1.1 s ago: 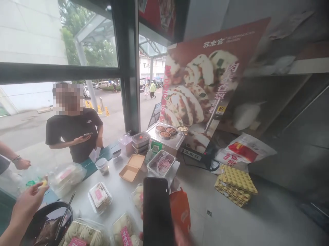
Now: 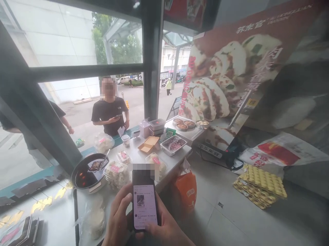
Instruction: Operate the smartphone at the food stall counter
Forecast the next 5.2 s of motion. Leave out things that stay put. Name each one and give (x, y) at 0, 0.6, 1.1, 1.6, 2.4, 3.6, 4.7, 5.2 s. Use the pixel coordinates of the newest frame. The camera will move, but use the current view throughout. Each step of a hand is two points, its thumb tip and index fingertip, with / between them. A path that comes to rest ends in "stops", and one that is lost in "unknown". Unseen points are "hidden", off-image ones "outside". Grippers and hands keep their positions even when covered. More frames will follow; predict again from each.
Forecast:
black smartphone: (144, 200) (181, 166) (177, 162) (170, 164) (166, 168) (163, 169) stops
left hand: (130, 190)/(134, 183) (172, 160)/(168, 157) (170, 156)/(168, 150) (164, 159)/(162, 152) (157, 159)/(157, 156) (153, 171)/(154, 162) (154, 166)/(155, 162) (157, 163)/(157, 163)
right hand: (146, 227)/(142, 188) (190, 170)/(176, 163) (184, 164)/(171, 160) (176, 168)/(164, 162) (173, 174)/(160, 166) (172, 174)/(159, 166) (171, 175)/(159, 165) (170, 176)/(158, 165)

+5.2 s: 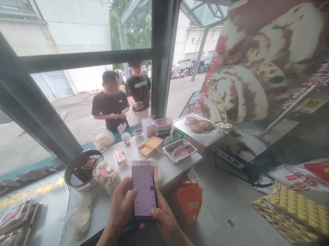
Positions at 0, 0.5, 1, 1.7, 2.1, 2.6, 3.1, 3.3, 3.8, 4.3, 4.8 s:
left hand: (137, 185)/(140, 182) (133, 186)/(137, 179) (135, 188)/(139, 181) (133, 187)/(137, 181) (133, 187)/(137, 181) (133, 186)/(138, 180) (132, 185)/(136, 179) (131, 185)/(136, 179) (133, 188)/(137, 181) (131, 187)/(135, 182) (129, 187)/(134, 181)
right hand: (149, 210)/(142, 185) (151, 204)/(141, 185) (154, 186)/(149, 188) (147, 197)/(140, 187) (149, 189)/(141, 186) (148, 188)/(141, 185) (150, 210)/(140, 189) (149, 213)/(139, 188) (153, 189)/(141, 187) (149, 206)/(140, 190) (147, 224)/(137, 188)

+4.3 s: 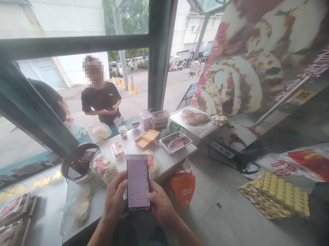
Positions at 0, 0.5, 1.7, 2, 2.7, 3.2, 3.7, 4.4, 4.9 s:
left hand: (127, 177)/(132, 172) (126, 177)/(131, 171) (126, 177)/(131, 172) (126, 179)/(131, 172) (124, 172)/(130, 174) (133, 193)/(133, 175) stops
right hand: (145, 194)/(136, 180) (143, 210)/(134, 178) (141, 211)/(134, 180) (142, 196)/(136, 181) (142, 207)/(134, 184) (143, 204)/(136, 177) (140, 203)/(137, 177) (143, 196)/(136, 177) (145, 204)/(137, 176)

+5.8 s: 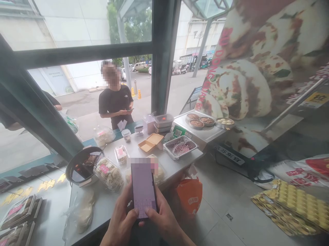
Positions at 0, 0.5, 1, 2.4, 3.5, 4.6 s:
black smartphone: (143, 191) (142, 192) (142, 194) stops
left hand: (138, 204)/(136, 179) (136, 201)/(136, 180) (135, 192)/(138, 188) (132, 197)/(136, 188) (131, 198)/(135, 188) (131, 195)/(135, 186)
right hand: (143, 206)/(141, 184) (149, 217)/(140, 187) (149, 221)/(141, 191) (146, 226)/(139, 190) (143, 219)/(139, 189) (153, 229)/(139, 188)

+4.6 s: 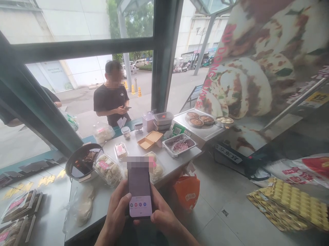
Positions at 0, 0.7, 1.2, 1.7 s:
right hand: (151, 222)/(138, 183) (138, 203)/(138, 184) (148, 220)/(139, 183) (144, 214)/(138, 184)

